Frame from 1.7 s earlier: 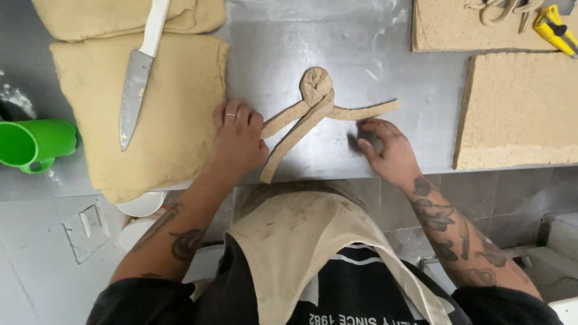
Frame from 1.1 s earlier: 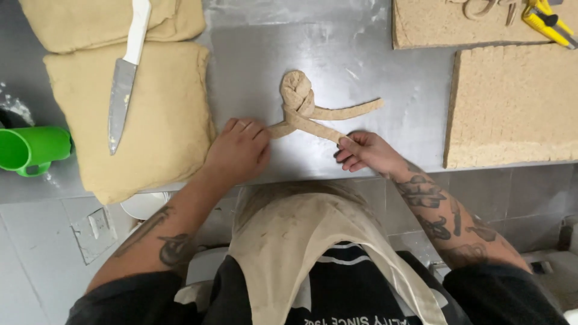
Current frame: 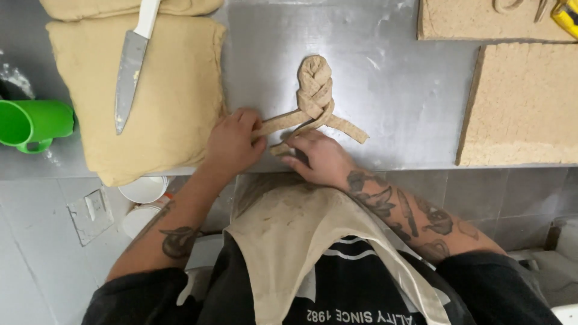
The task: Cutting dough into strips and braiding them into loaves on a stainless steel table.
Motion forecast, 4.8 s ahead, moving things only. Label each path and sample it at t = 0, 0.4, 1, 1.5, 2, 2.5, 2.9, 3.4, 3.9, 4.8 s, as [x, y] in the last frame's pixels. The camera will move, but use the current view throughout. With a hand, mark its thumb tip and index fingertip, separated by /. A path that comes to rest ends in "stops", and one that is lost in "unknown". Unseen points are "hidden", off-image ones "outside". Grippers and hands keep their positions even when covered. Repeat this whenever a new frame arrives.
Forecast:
left hand: [262, 139]/[256, 127] [296, 153]/[294, 139] [281, 145]/[284, 133] [317, 138]/[306, 135] [322, 135]/[308, 131] [300, 145]/[298, 129] [310, 162]/[318, 157] [295, 160]/[296, 154] [325, 147]/[303, 147] [319, 185]/[323, 179]
right hand: [285, 161]/[286, 143] [305, 124]/[300, 139] [323, 139]/[321, 144] [327, 147]/[326, 151] [346, 139]/[350, 124] [307, 164]/[307, 158] [320, 143]/[313, 152] [333, 160]/[334, 155] [343, 146]/[350, 136] [319, 160]/[316, 151]

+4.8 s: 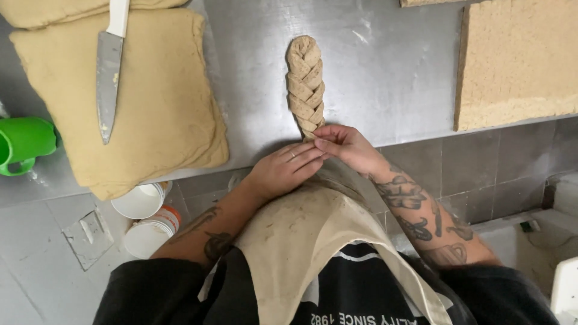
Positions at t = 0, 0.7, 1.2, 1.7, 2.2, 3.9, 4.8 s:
braided dough loaf: [305, 87] [303, 87] [304, 86] [305, 91] [306, 88] hidden outside
left hand: [320, 167]/[323, 161] [315, 145]/[297, 139] [316, 141]/[293, 129] [312, 164]/[316, 154] [317, 140]/[301, 134] unknown
right hand: [317, 143]/[312, 135] [322, 144]/[333, 143] [318, 151]/[313, 145] [313, 150]/[320, 140] [329, 148]/[328, 136] outside [510, 124]/[494, 116]

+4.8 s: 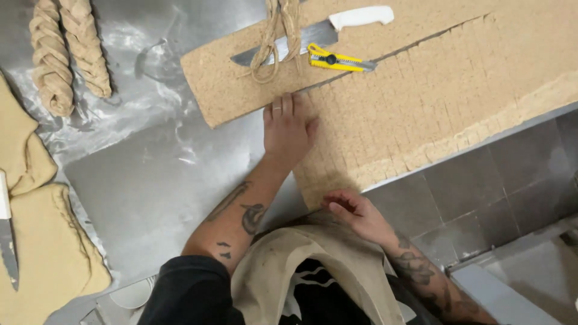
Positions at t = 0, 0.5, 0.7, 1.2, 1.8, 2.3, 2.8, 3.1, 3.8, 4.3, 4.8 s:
three dough strips forming a braid: [307, 162] [307, 162] [303, 153] [300, 180] [177, 175] [186, 178] [182, 176] [182, 177] [157, 172] [185, 177] [189, 181]
left hand: [317, 123]/[297, 97] [305, 97]/[286, 94] [312, 101]/[294, 99] [302, 160]/[282, 154] [171, 203]/[188, 209] [120, 232]/[115, 227] [192, 190]/[172, 173] [149, 174]/[122, 164] [148, 175]/[134, 163] [156, 157]/[152, 155] [149, 165]/[142, 158]
right hand: [329, 205]/[322, 196] [368, 194]/[356, 189] [359, 176]/[349, 173] [308, 193]/[298, 169] [182, 197]/[194, 193] [197, 196]/[208, 195] [236, 162]/[244, 166] [204, 168]/[209, 151] [146, 176]/[139, 159] [191, 211]/[197, 181] [203, 178]/[206, 156]

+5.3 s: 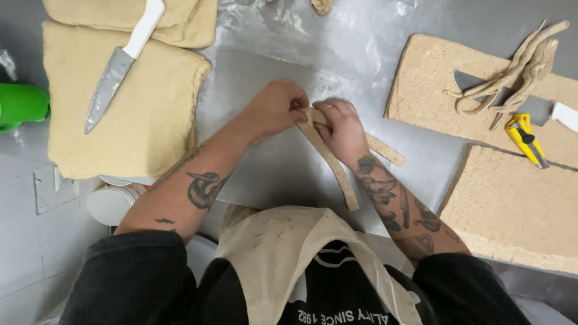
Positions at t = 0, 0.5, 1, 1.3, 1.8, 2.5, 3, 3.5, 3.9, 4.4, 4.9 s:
three dough strips forming a braid: [321, 144] [323, 140] [326, 138] [315, 128] [295, 130] [300, 143] [303, 137] [318, 138] [312, 146] [299, 132] [295, 142]
left hand: [306, 118]/[305, 108] [304, 101]/[304, 97] [305, 107]/[304, 108] [325, 82]/[304, 112] [302, 126]/[304, 103] [270, 228]/[277, 220] [284, 142]/[285, 136] [310, 135]/[304, 127] [341, 125]/[301, 123] [257, 141]/[256, 128] [279, 200]/[281, 185]
right hand: [317, 126]/[315, 105] [356, 207]/[363, 193] [379, 166]/[392, 156] [417, 117]/[434, 107] [291, 183]/[302, 170] [317, 152]/[293, 153] [327, 168]/[321, 167] [375, 168]/[392, 151] [314, 208]/[320, 197] [315, 188]/[325, 175] [317, 169]/[304, 161]

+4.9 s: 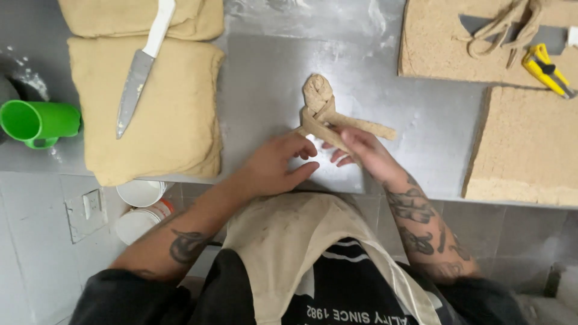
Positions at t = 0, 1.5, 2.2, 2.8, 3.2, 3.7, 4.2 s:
left hand: [312, 168]/[312, 153] [270, 150]/[266, 142] [317, 161]/[306, 155] [321, 151]/[313, 144] [285, 160]/[284, 149] [308, 167]/[311, 159] [324, 164]/[301, 163]
right hand: [344, 133]/[327, 133] [299, 152]/[292, 148] [354, 159]/[358, 165] [347, 163]/[351, 157] [298, 170]/[300, 158] [322, 162]/[322, 160] [345, 165]/[355, 156]

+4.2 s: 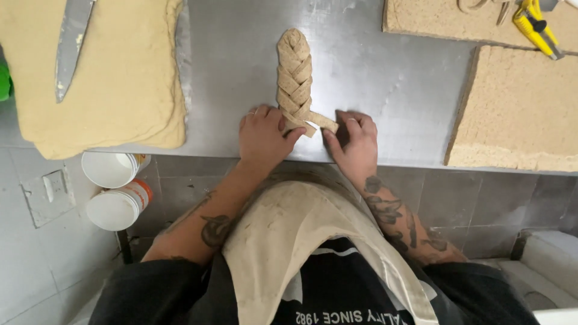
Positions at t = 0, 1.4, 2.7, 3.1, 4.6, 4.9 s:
three dough strips forming a braid: [295, 79] [291, 81] [293, 81] [301, 80] hidden outside
left hand: [303, 131]/[278, 130] [289, 154]/[293, 145] [291, 140]/[286, 136] [295, 137]/[276, 129] unknown
right hand: [326, 132]/[336, 121] [306, 136]/[312, 130] [302, 148]/[297, 137] [308, 150]/[299, 137] outside [308, 135]/[318, 128]

